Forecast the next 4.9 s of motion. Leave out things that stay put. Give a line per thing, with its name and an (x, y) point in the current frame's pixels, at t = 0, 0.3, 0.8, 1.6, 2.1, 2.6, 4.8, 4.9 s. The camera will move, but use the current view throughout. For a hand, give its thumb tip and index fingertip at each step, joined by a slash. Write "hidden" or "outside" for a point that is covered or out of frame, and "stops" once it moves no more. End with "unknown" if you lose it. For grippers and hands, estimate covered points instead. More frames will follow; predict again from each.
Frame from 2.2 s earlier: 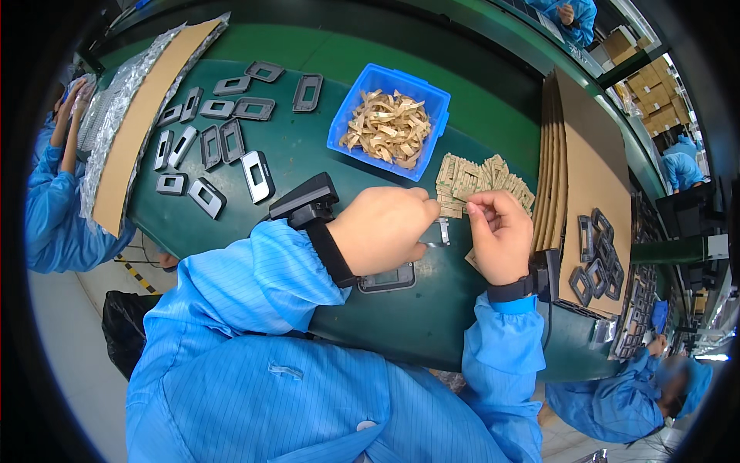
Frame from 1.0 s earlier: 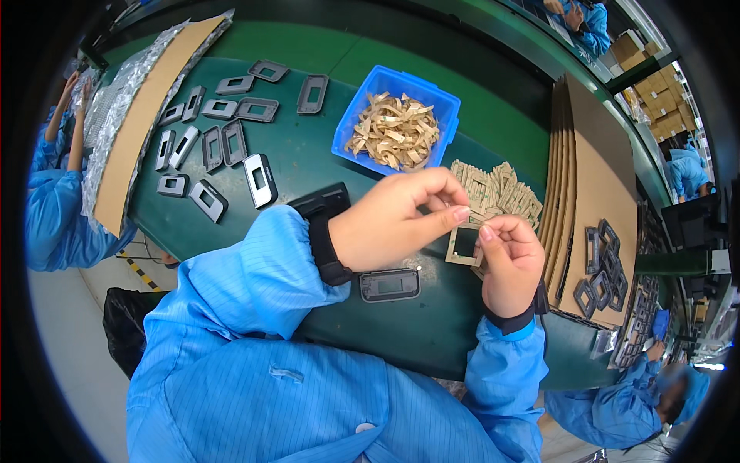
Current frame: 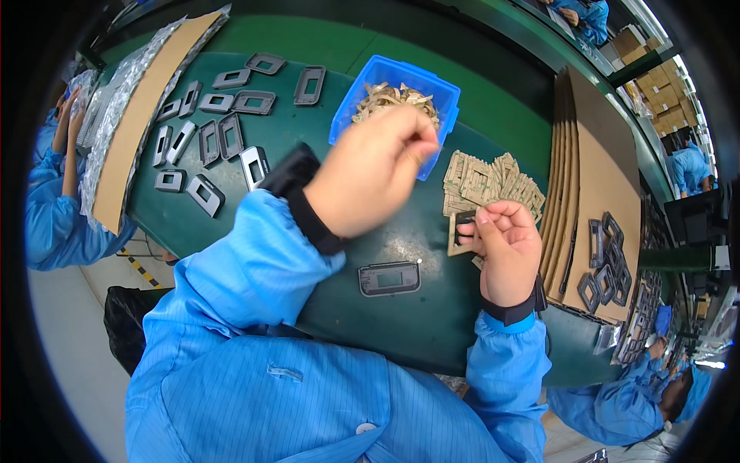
black adhesive gasket frame with tan paper backing: (464, 233) (460, 220) (477, 218) (478, 218) (475, 222) (480, 214) stops
left hand: (421, 145)/(424, 141) (438, 187)/(444, 183) (450, 224)/(454, 213) (451, 221)/(462, 214) (450, 222)/(456, 219) (456, 221)/(465, 221) (446, 234)/(454, 217) (446, 235)/(453, 217)
right hand: (480, 215)/(487, 208) (477, 220)/(487, 206) (487, 220)/(500, 207) (492, 221)/(506, 212) (491, 225)/(499, 210) (472, 237)/(464, 222) (459, 253)/(469, 224) (461, 252)/(469, 224)

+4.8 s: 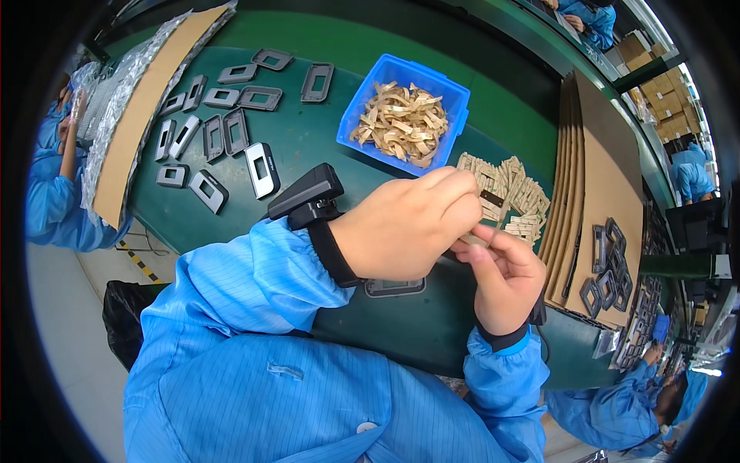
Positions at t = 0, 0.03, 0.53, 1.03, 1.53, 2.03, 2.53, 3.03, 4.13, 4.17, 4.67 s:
black adhesive gasket frame with tan paper backing: (486, 216) (486, 218) (489, 219) (508, 227) (514, 221) (511, 226) (510, 225) (495, 218) (503, 219) (498, 218) (469, 220)
left hand: (452, 236)/(461, 219) (452, 237)/(460, 219) (458, 241)/(463, 224) (462, 233)/(474, 220) (457, 227)/(471, 216) (461, 235)/(474, 222) (472, 233)/(474, 223) (464, 218)/(463, 207) (409, 131)/(413, 124) (399, 118)/(401, 112) (449, 187)/(457, 161)
right hand: (465, 255)/(475, 227) (466, 254)/(475, 227) (474, 245)/(476, 228) (484, 245)/(484, 222) (493, 245)/(487, 226) (483, 248)/(485, 228) (491, 235)/(487, 217) (499, 235)/(490, 209) (494, 234)/(501, 228) (493, 232)/(500, 228) (483, 235)/(489, 223)

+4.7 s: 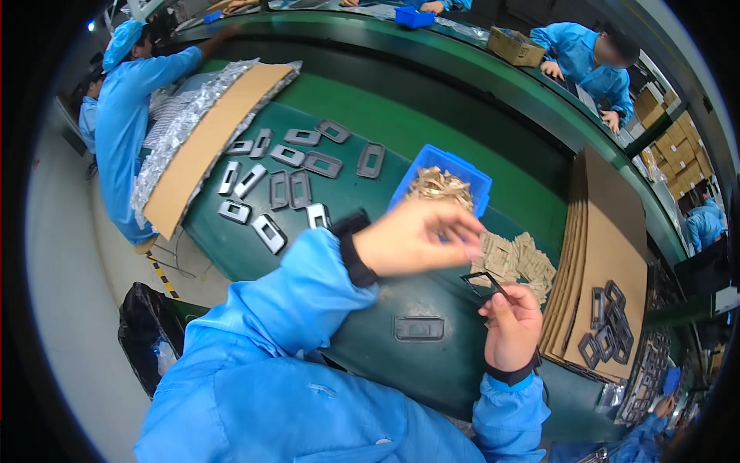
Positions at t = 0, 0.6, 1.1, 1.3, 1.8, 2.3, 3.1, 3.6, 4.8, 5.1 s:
black adhesive gasket frame with tan paper backing: (486, 286) (496, 276) (494, 273) (503, 268) (454, 297) (426, 332) (418, 330) (423, 333) (419, 327) (424, 326)
left hand: (471, 258)/(478, 238) (480, 279)/(479, 271) (478, 270)/(470, 265) (474, 253)/(457, 251) (411, 350)/(415, 321) (393, 344)/(401, 314) (393, 346)/(405, 326) (400, 348)/(409, 326) (400, 358)/(405, 345) (411, 357)/(407, 345)
right hand: (496, 298)/(502, 289) (507, 286)/(509, 274) (505, 289)/(507, 288) (515, 281)/(517, 286) (475, 303)/(474, 309) (444, 335)/(446, 340) (437, 333)/(438, 340) (438, 333)/(441, 339) (436, 324)/(444, 329) (439, 326)/(443, 326)

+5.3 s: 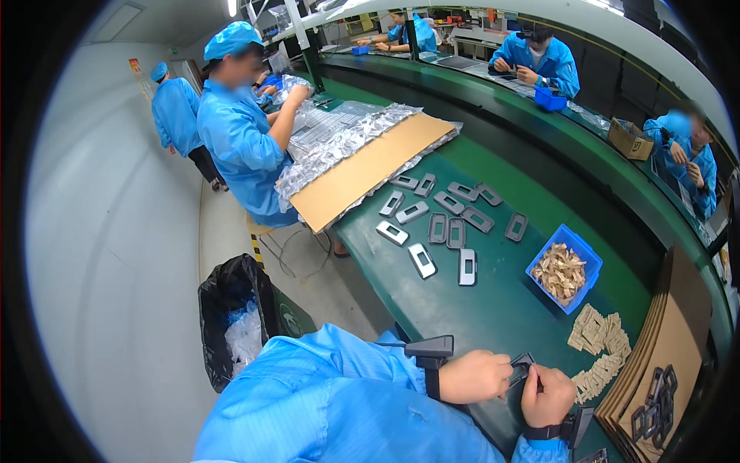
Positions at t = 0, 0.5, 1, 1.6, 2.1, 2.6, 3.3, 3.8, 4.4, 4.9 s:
gray plastic device shell with window: (519, 370) (521, 368) (517, 369) (515, 369) (515, 368) (511, 379) (642, 357) (583, 347) (579, 331) (579, 336)
left hand: (499, 395)/(497, 386) (498, 401)/(497, 389) (518, 347)/(523, 339) (515, 354)/(520, 348) (517, 355)/(518, 348) (520, 368)/(532, 354) (303, 421)/outside (592, 336)/(592, 332) (583, 322)/(579, 310) (582, 316)/(579, 310)
right hand: (534, 371)/(536, 367) (532, 373)/(539, 362) (533, 369)/(536, 374) (529, 365)/(531, 370) (520, 370)/(529, 362) (527, 364)/(535, 364) (652, 361)/(654, 350) (604, 339)/(602, 334) (588, 348)/(595, 345) (573, 354)/(585, 339)

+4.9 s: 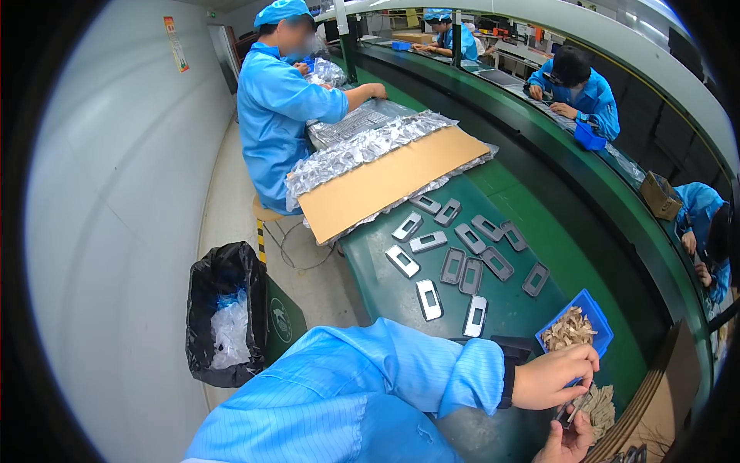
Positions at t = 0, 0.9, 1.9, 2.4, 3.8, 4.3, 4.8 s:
gray plastic device shell with window: (571, 412) (583, 402) (571, 418) (570, 426) (566, 432) (563, 420) (552, 418)
left hand: (579, 391)/(578, 385) (565, 325)/(570, 321) (562, 410)/(586, 391) (556, 420)/(580, 411) (553, 425)/(577, 422) (561, 407)/(570, 403) (561, 411)/(553, 402)
right hand: (559, 422)/(576, 411) (589, 417)/(595, 402) (579, 424)/(576, 414) (570, 429)/(575, 420) (569, 436)/(572, 428) (595, 426)/(576, 412) (582, 422)/(567, 409)

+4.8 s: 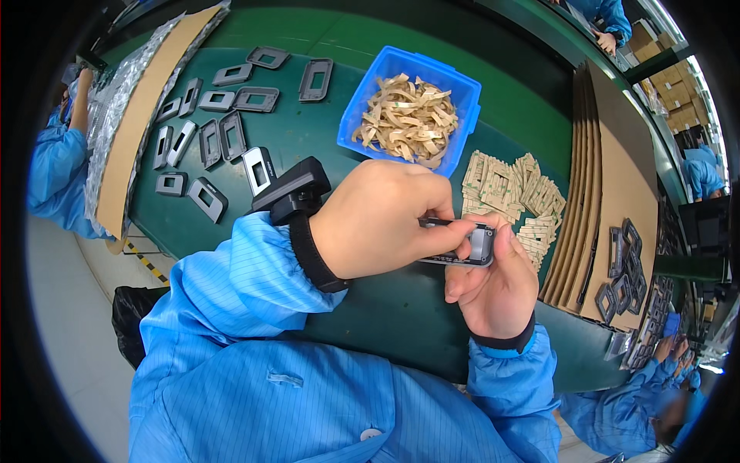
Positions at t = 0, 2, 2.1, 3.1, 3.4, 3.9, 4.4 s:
gray plastic device shell with window: (456, 242) (489, 212) (490, 212) (482, 225) (479, 243) (486, 250) (483, 254)
left hand: (461, 227)/(437, 221) (472, 237)/(469, 226) (472, 237)/(469, 226) (410, 129)/(421, 115) (460, 238)/(481, 215) (451, 238)/(490, 221) (455, 235)/(489, 223)
right hand: (512, 225)/(473, 217) (469, 244)/(499, 203) (469, 244)/(499, 204) (497, 232)/(496, 209) (491, 240)/(491, 226) (492, 248)/(492, 232) (508, 247)/(495, 234)

